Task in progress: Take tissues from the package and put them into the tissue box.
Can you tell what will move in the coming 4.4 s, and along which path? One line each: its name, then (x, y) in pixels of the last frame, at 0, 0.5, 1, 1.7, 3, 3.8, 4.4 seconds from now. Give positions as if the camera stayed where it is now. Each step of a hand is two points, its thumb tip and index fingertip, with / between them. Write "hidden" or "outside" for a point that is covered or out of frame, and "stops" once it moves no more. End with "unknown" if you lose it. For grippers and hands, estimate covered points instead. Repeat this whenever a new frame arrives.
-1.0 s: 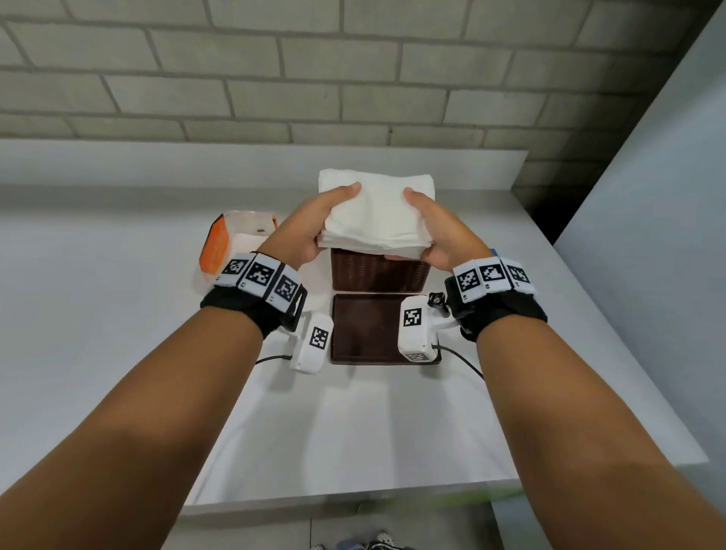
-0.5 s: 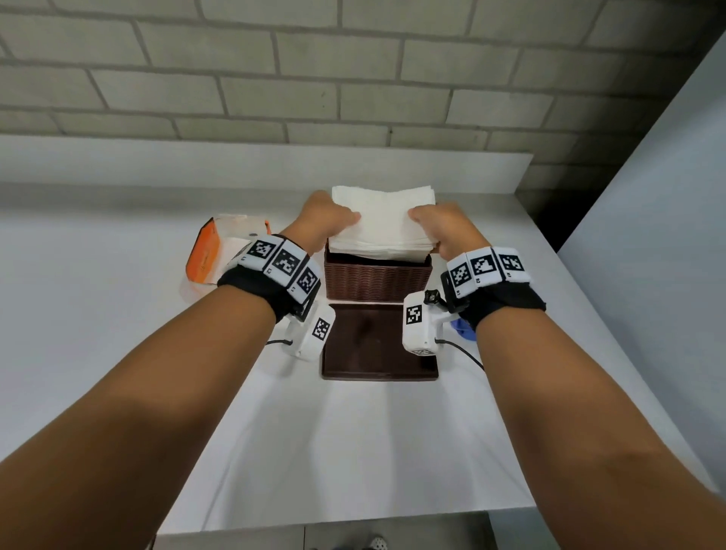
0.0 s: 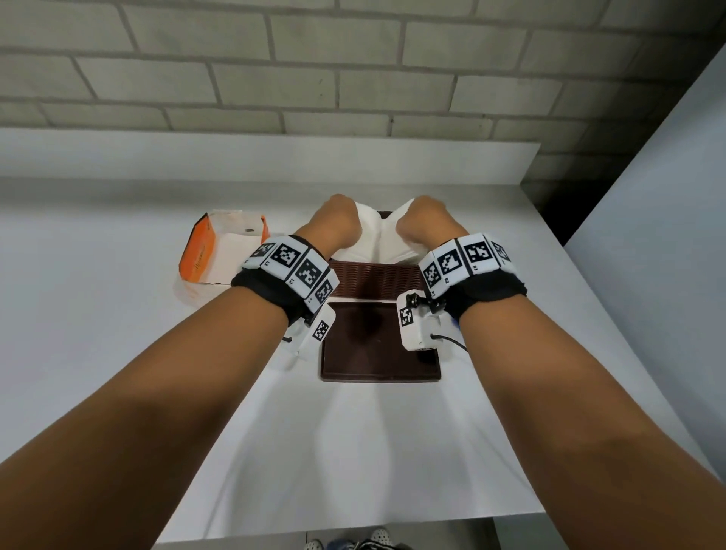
stack of white tissues: (379, 238) (355, 243) (341, 242) (355, 251) stops
stack of white tissues: (234, 254) (234, 254) (234, 254) (234, 254) (231, 247) (231, 194) (329, 212)
orange plastic tissue package: (222, 249) (222, 249) (221, 256) (223, 262) (218, 254) (218, 282) (216, 269)
left hand: (343, 218)/(335, 208) (331, 219)/(323, 196) (269, 242)/(263, 228) (201, 260)/(177, 240) (204, 276)/(208, 284) (233, 250)/(193, 235) (334, 183)/(331, 192)
right hand: (413, 223)/(413, 229) (377, 234)/(384, 221) (346, 260)/(363, 253) (277, 224)/(278, 206) (210, 284)/(219, 263) (273, 175)/(274, 163) (361, 193)/(367, 195)

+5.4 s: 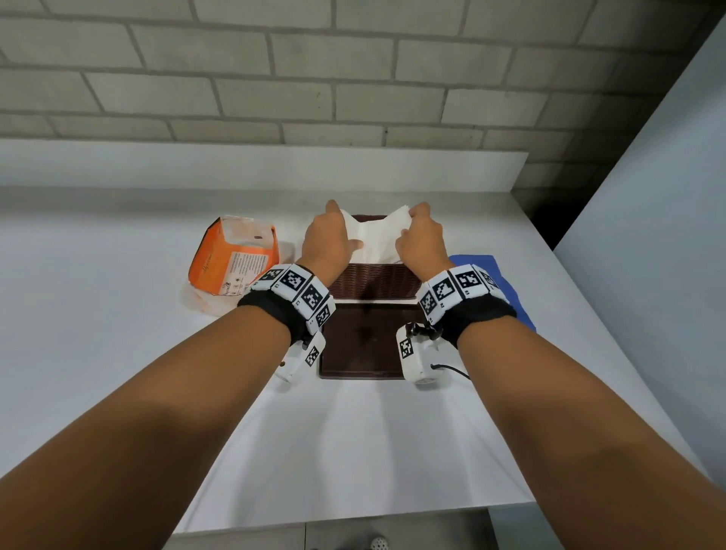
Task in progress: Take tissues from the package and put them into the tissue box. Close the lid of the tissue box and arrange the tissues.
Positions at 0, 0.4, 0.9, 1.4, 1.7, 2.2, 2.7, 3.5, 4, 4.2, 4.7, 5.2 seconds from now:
stack of white tissues: (375, 237) (371, 240) (367, 238) (361, 244) (361, 244) (361, 244) (361, 244) hidden hidden hidden hidden hidden
dark brown tissue box lid: (374, 341) (374, 341) (374, 341) (377, 350) (376, 347) (364, 282) (378, 219) (377, 233) (375, 233) (374, 236) stops
left hand: (360, 242)/(335, 214) (359, 241)/(354, 246) (350, 259)/(352, 254) (356, 383)/(345, 360) (343, 389)/(338, 382) (335, 226)/(341, 240) (336, 204)/(342, 210) (330, 220)/(322, 239) (366, 218)/(357, 196) (360, 221)/(354, 198) (366, 228)/(357, 205) (342, 206)/(323, 219)
right hand: (410, 233)/(413, 214) (395, 239)/(393, 225) (393, 249)/(395, 253) (387, 288)/(382, 276) (388, 285)/(377, 271) (426, 190)/(396, 232) (413, 231)/(408, 224) (413, 232)/(427, 237) (379, 218)/(398, 199) (379, 221)/(397, 201) (377, 225)/(391, 206) (406, 210)/(430, 209)

